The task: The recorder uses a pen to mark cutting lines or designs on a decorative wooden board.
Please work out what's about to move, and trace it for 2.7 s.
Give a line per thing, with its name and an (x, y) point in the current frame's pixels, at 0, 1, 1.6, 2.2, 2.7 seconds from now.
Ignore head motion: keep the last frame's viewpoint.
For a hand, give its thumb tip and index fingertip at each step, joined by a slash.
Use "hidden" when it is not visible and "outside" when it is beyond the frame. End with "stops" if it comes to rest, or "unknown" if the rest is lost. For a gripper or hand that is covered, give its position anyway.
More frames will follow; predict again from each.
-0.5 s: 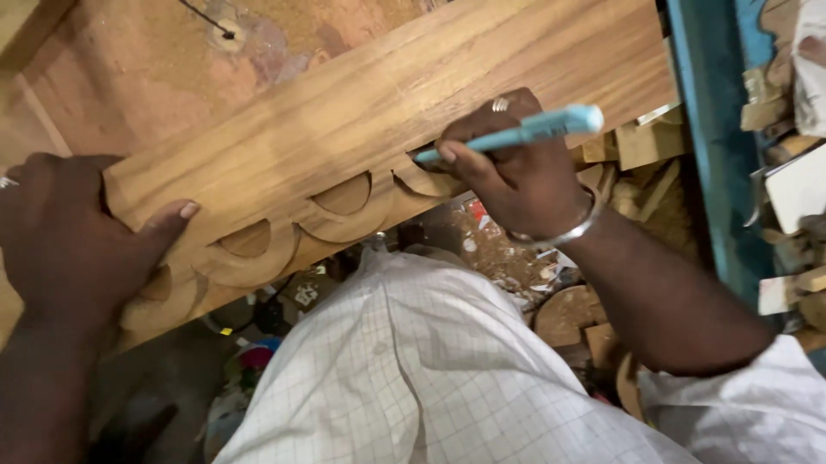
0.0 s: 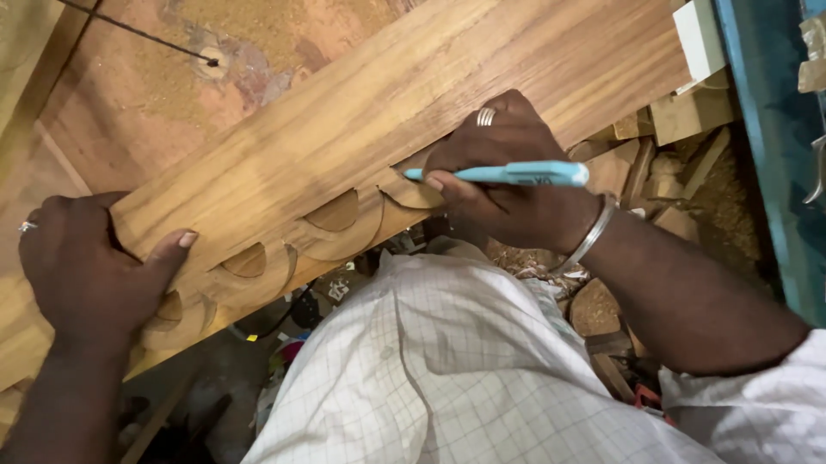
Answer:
light blue pen: (497, 174) (486, 187) (569, 175) (551, 223) (543, 220)
left hand: (192, 244)/(126, 220) (193, 249)/(126, 221) (192, 249)/(121, 223) (173, 244)/(107, 223) (168, 236)/(102, 217)
right hand: (428, 183)/(434, 179) (417, 197)/(420, 185) (483, 160)/(486, 163) (509, 187)/(510, 177) (502, 189)/(504, 173)

